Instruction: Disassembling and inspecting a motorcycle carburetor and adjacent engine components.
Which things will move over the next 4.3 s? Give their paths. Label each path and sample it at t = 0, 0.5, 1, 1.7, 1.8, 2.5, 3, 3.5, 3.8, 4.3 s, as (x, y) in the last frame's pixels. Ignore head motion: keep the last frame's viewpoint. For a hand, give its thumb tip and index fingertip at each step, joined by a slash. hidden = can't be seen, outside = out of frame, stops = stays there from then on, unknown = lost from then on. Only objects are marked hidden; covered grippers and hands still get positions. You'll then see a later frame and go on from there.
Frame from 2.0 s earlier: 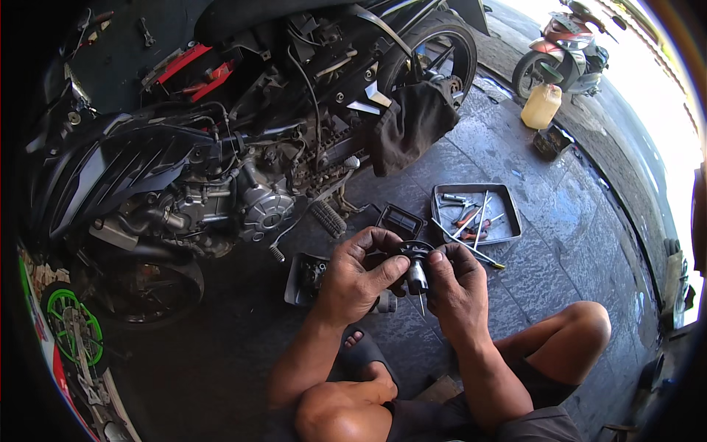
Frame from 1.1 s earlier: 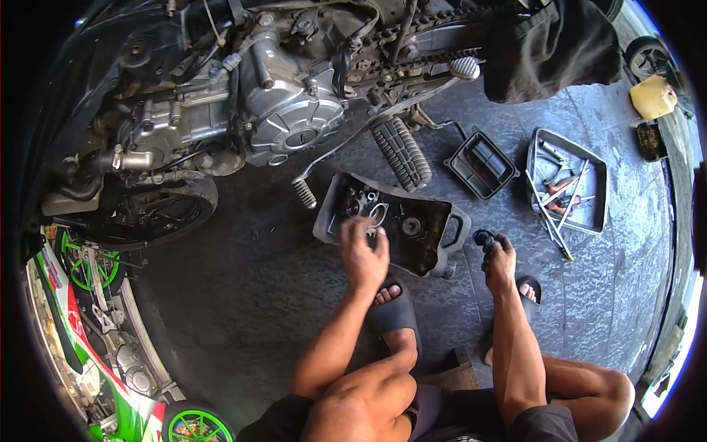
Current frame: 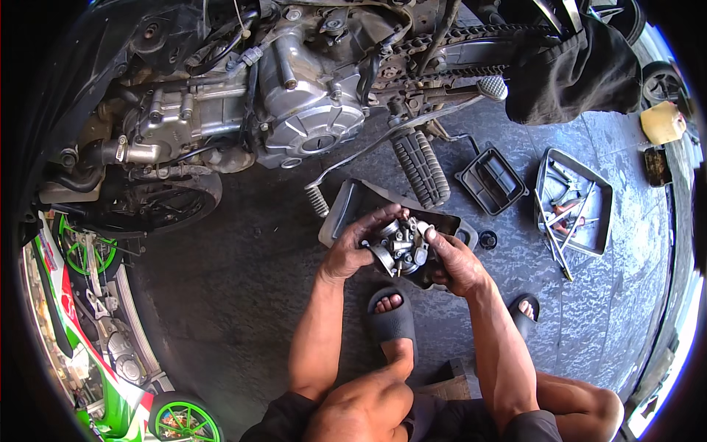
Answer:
silver carburetor body: (398, 245) (405, 236) (385, 231) (386, 229) (387, 229) (383, 230) (383, 230) (382, 231) (377, 230) (371, 233)
metal carburetor float bowl: (412, 255) (419, 244) (406, 239) (412, 237) (413, 237) (409, 238) (410, 238) (406, 238) (401, 238) (394, 245)
short metal screwdriver tool: hidden hidden (439, 247) (420, 250) (423, 255) (422, 254) (430, 255) (429, 256) (428, 254) (422, 239)
left hand: (383, 254)/(396, 204) (385, 213)/(402, 212) (371, 216)/(376, 205) (380, 221)/(373, 206) (381, 221)/(373, 208) (379, 223)/(368, 215) (376, 224)/(365, 216) (373, 225)/(363, 216) (368, 224)/(359, 213) (357, 228)/(355, 213)
right hand: (433, 224)/(415, 242) (403, 263)/(435, 236) (446, 254)/(442, 244) (422, 250)/(421, 255) (426, 249)/(430, 260) (423, 256)/(434, 254) (426, 248)/(430, 250) (421, 256)/(425, 252) (421, 255)/(422, 251) (416, 241)/(416, 238)

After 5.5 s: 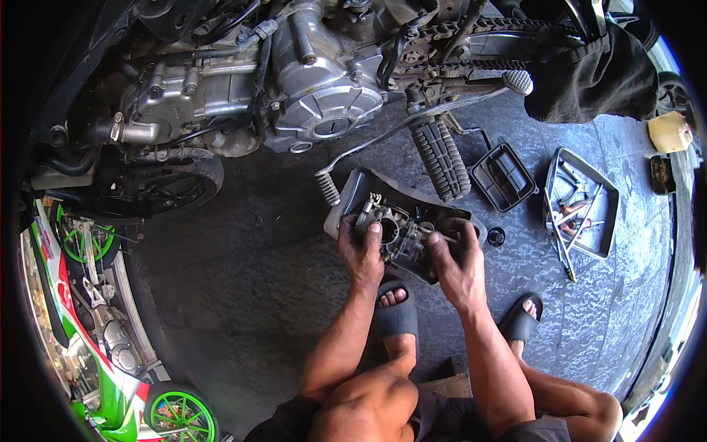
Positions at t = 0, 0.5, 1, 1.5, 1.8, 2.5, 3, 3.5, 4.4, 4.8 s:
short metal screwdriver tool: (440, 235) (441, 236) (430, 236) (432, 238) (433, 240) (422, 230) (430, 225) (419, 219) (431, 226) (432, 225)
right hand: (437, 228)/(438, 233) (436, 235)/(437, 235) (431, 240)/(435, 241) (433, 227)/(435, 240) (428, 237)/(433, 229) (411, 238)/(418, 223) (420, 230)/(422, 224) (420, 234)/(426, 234) (417, 228)/(425, 230) (420, 229)/(428, 227)

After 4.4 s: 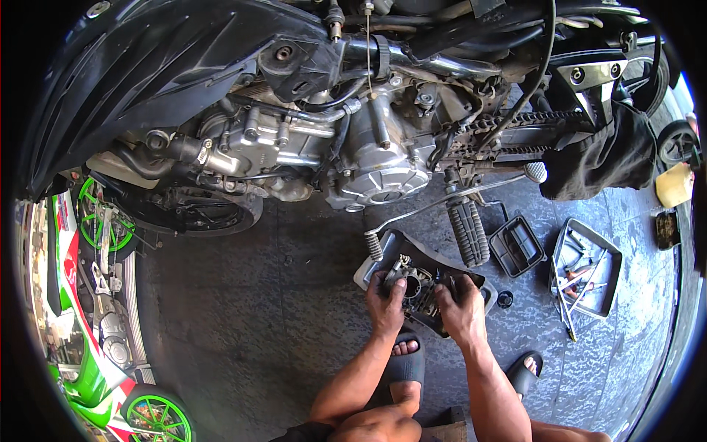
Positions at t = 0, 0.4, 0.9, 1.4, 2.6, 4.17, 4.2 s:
metal carburetor float bowl: (429, 303) (429, 303) (434, 304) (433, 301) (422, 285) (431, 297) (432, 296)
left hand: (401, 278)/(397, 274) (404, 277)/(399, 273) (407, 277)/(401, 271) (404, 275)/(401, 266) (383, 270)/(403, 262) (386, 276)/(395, 260) (387, 277)/(395, 261)
right hand: (440, 286)/(446, 288) (442, 287)/(449, 286) (445, 286)/(448, 286) (446, 287)/(448, 283) (449, 305)/(454, 299) (452, 293)/(459, 282) (452, 294)/(458, 282)

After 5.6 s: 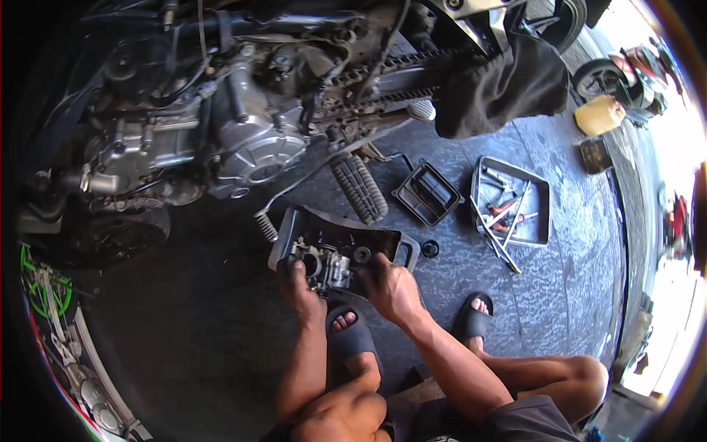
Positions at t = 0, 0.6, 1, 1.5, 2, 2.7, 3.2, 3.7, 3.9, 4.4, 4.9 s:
silver carburetor body: (315, 264) (311, 267) (307, 265) (311, 266) (313, 270) (306, 264) (308, 267) (311, 264) (306, 262) (312, 255) (280, 255)
short metal screwdriver tool: hidden (357, 274) (362, 276) (368, 279) (367, 280) (339, 275) (334, 276) (333, 272) hidden hidden hidden
left hand: (295, 263)/(297, 248) (289, 264)/(292, 249) (288, 262)/(290, 246) (275, 260)/(295, 244) (276, 259)/(301, 240) (274, 259)/(310, 243) (274, 260)/(302, 243) (284, 259)/(318, 243) (277, 258)/(308, 244) (279, 257)/(304, 237) (251, 262)/(264, 239)
right hand: (361, 271)/(373, 261) (358, 275)/(365, 263) (360, 281)/(366, 266) (373, 285)/(375, 278) (358, 283)/(371, 283) (336, 280)/(340, 269) (330, 280)/(341, 271) (334, 278)/(345, 271) (328, 280)/(341, 265) (346, 265)/(358, 245) (381, 264)/(383, 254)

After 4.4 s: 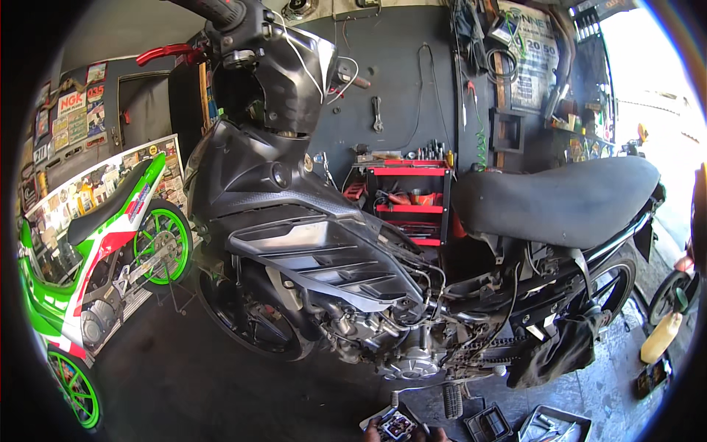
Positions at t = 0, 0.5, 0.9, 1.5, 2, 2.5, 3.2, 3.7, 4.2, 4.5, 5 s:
silver carburetor body: (397, 425) (372, 413) (363, 422) (371, 419) (380, 421) (392, 424) (403, 425) (416, 424) (418, 430) (415, 434) (424, 431)
metal carburetor float bowl: hidden hidden outside (392, 435) (399, 420) stops
short metal screwdriver tool: hidden hidden hidden hidden (420, 441) outside outside (430, 441) outside outside outside
black plastic drain pan with handle: (400, 427) (414, 432) (412, 440) stops
left hand: (376, 416)/(398, 414) (348, 411)/(368, 405) (337, 418)/(355, 414) (341, 414)/(360, 410) (351, 415)/(371, 413) (362, 416)/(385, 414) (370, 416)/(387, 413) (400, 431)/(393, 422) outside/(405, 417) outside/(410, 416) outside/(418, 421)
right hand: (416, 437)/(429, 431) outside outside (400, 439)/(399, 441) (411, 434)/(410, 441) outside outside (416, 441)/outside outside outside outside

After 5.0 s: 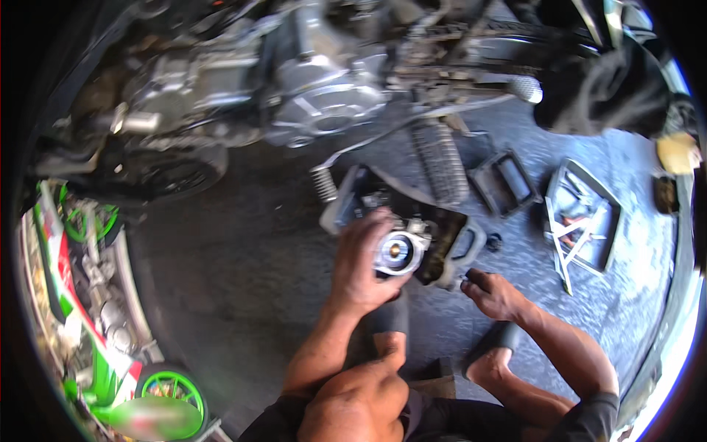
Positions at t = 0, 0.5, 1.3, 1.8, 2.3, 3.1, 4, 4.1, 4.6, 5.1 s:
silver carburetor body: (400, 251) (393, 223) (407, 227) (400, 236) (404, 246) (404, 246) (404, 246) (404, 246) (404, 246) hidden
black plastic drain pan with handle: (403, 225) (403, 225) (403, 225) (403, 225) (395, 230) (409, 226) (499, 357) stops
gray tray of tools: (584, 217) (584, 217) (584, 217) (584, 217) (584, 217) (601, 249) hidden hidden hidden hidden
left hand: (407, 266)/(386, 221) (384, 232)/(368, 199) (387, 234)/(379, 198) (368, 230)/(356, 205) (339, 220)/(325, 208) (341, 216)/(330, 207) (400, 175)/(393, 163) (501, 84)/(482, 71) unknown
right hand: (462, 285)/(467, 284) (565, 236)/(568, 236) (552, 284)/(558, 282) (555, 278)/(559, 273) (581, 282)/(588, 277) (606, 218)/(602, 231) unknown

